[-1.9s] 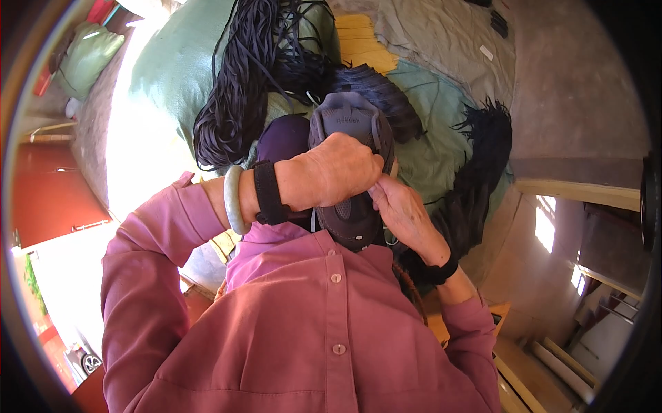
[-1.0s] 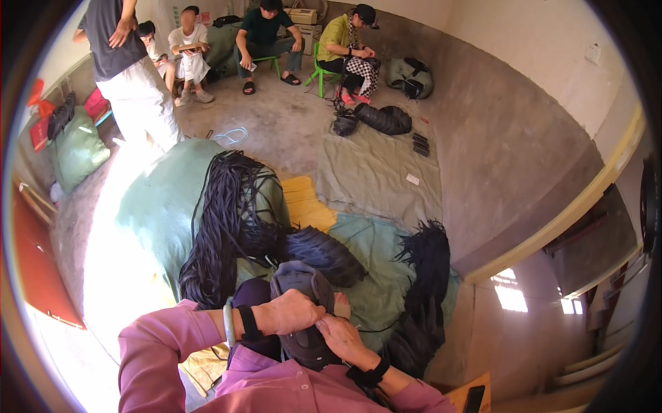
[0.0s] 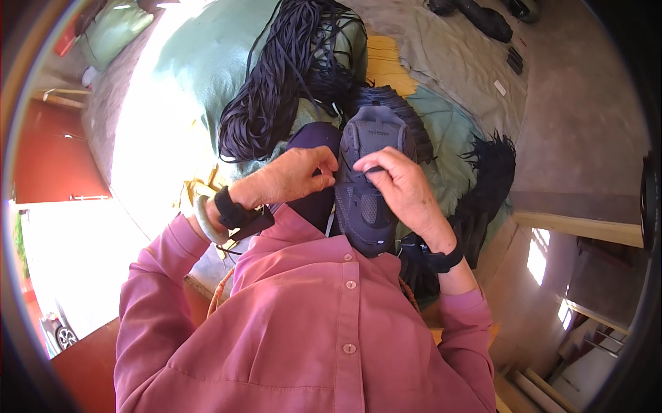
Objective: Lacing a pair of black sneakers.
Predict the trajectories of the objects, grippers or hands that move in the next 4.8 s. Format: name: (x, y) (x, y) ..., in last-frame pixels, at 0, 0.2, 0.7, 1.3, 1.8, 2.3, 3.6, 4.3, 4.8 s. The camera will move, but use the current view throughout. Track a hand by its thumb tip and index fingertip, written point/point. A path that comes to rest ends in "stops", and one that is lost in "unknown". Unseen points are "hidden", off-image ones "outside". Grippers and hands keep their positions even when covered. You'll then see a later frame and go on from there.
black shoelace: (354, 176) (345, 183) (326, 172) (347, 176) (333, 182) (362, 172) (368, 178) (370, 182) (368, 187)
left hand: (331, 177)/(333, 164) (330, 186)/(331, 177) (277, 170)/(264, 171) (330, 204)/(317, 197) (270, 228)/(267, 231) (346, 170)/(350, 152) (354, 187)/(348, 189) (356, 189)/(352, 195) (354, 187)/(351, 189)
right hand: (370, 166)/(361, 162) (353, 184)/(349, 177) (363, 164)/(350, 156) (347, 175)/(328, 165) (377, 164)/(357, 152) (360, 175)/(345, 159) (377, 180)/(365, 166) (377, 180)/(370, 170) (382, 188)/(375, 178)

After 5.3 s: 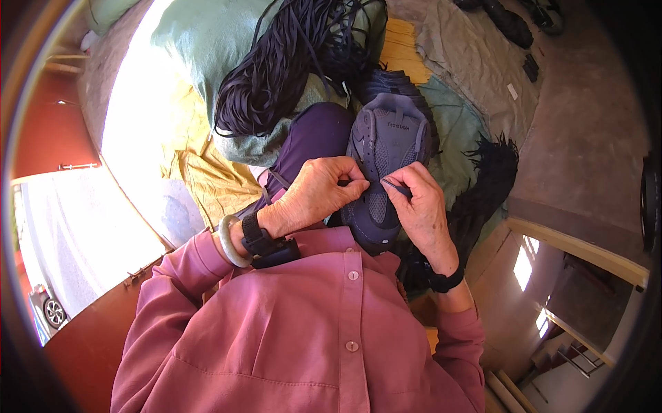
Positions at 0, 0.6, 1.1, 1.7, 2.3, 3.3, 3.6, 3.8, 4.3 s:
black shoelace: (376, 184) (378, 186) (381, 186) (381, 176) (379, 179) (399, 141) (395, 139) (395, 134) (416, 132)
left hand: (363, 186)/(356, 186) (368, 186)/(360, 193) (362, 179)/(364, 165) (358, 189)/(369, 168) (362, 188)/(366, 173) (387, 155)/(387, 152) (388, 149)/(386, 147) (392, 147)/(392, 148) (412, 139)/(415, 142)
right hand: (386, 186)/(389, 180) (380, 189)/(381, 177) (383, 191)/(381, 178) (378, 175)/(380, 171) (380, 179)/(380, 171) (405, 138)/(403, 128) (405, 133)/(389, 121) (386, 142)/(390, 115) (402, 132)/(397, 109)

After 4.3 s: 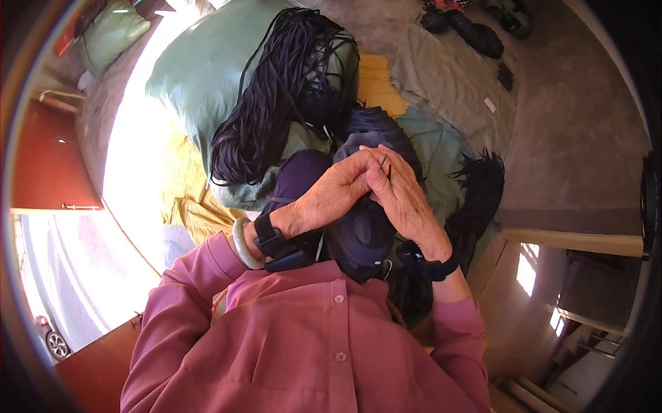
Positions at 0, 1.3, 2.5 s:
black shoelace: (384, 168) (377, 166) (377, 188)
right hand: (369, 170)/(367, 149) (373, 169)/(365, 149) (374, 227)/(375, 222)

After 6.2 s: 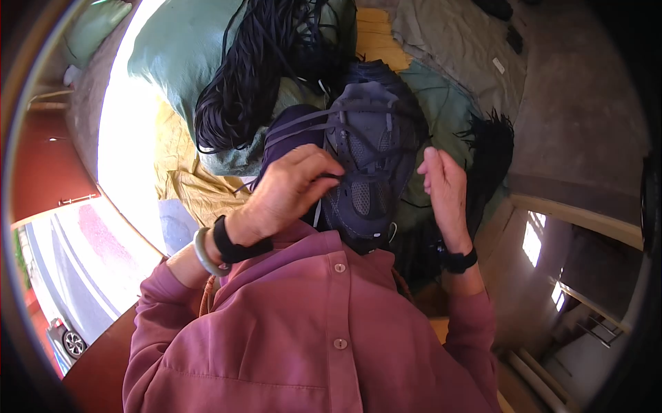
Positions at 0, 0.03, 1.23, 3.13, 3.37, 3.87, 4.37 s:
black shoelace: (364, 157) (363, 159) (361, 177) (360, 165) (360, 160) stops
left hand: (325, 181)/(332, 169) (330, 181)/(337, 169) (341, 194)/(346, 185) (347, 185)/(335, 184) stops
right hand: (427, 149)/(419, 171) (419, 156)/(414, 172) (349, 249)/(351, 217) (381, 181)/(385, 173) (384, 172)/(392, 169) (394, 158)/(402, 155) (389, 188)/(392, 180)

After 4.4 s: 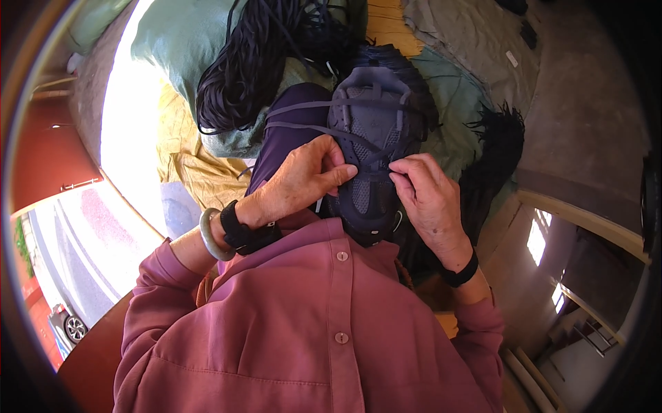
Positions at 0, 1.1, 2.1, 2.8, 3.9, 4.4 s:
black shoelace: (368, 148) (369, 155) (371, 156) (371, 155) (354, 146) (345, 141)
left hand: (351, 170)/(336, 168) (358, 169)/(333, 169) (360, 169)/(332, 169) (357, 169)/(331, 168) (319, 124)/(304, 128) (300, 107)/(287, 120)
right hand: (394, 176)/(398, 168) (399, 175)/(399, 176) (390, 173)/(389, 179) (388, 172)/(388, 173) (379, 176)/(383, 161) (376, 176)/(381, 161)

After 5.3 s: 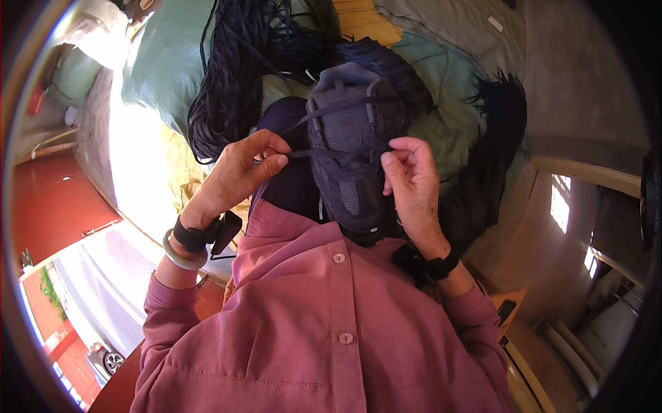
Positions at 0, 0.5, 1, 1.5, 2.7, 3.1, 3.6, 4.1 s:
black shoelace: (333, 155) (319, 156) (325, 155) (329, 135) (410, 169) (391, 158) (379, 157) (379, 157)
left hand: (285, 159)/(282, 151) (229, 172)/(227, 178) (205, 186)/(206, 184) (294, 151)/(296, 145) (345, 147)/(352, 138) (355, 149)/(361, 137) (355, 151)/(359, 143) (356, 151)/(360, 144)
right hand: (384, 157)/(392, 145) (414, 110)/(399, 115) (422, 106)/(422, 98) (361, 88)/(360, 76) (583, 182)/(578, 175) (422, 151)/(413, 145) (389, 162)/(389, 159) (391, 162)/(395, 161)

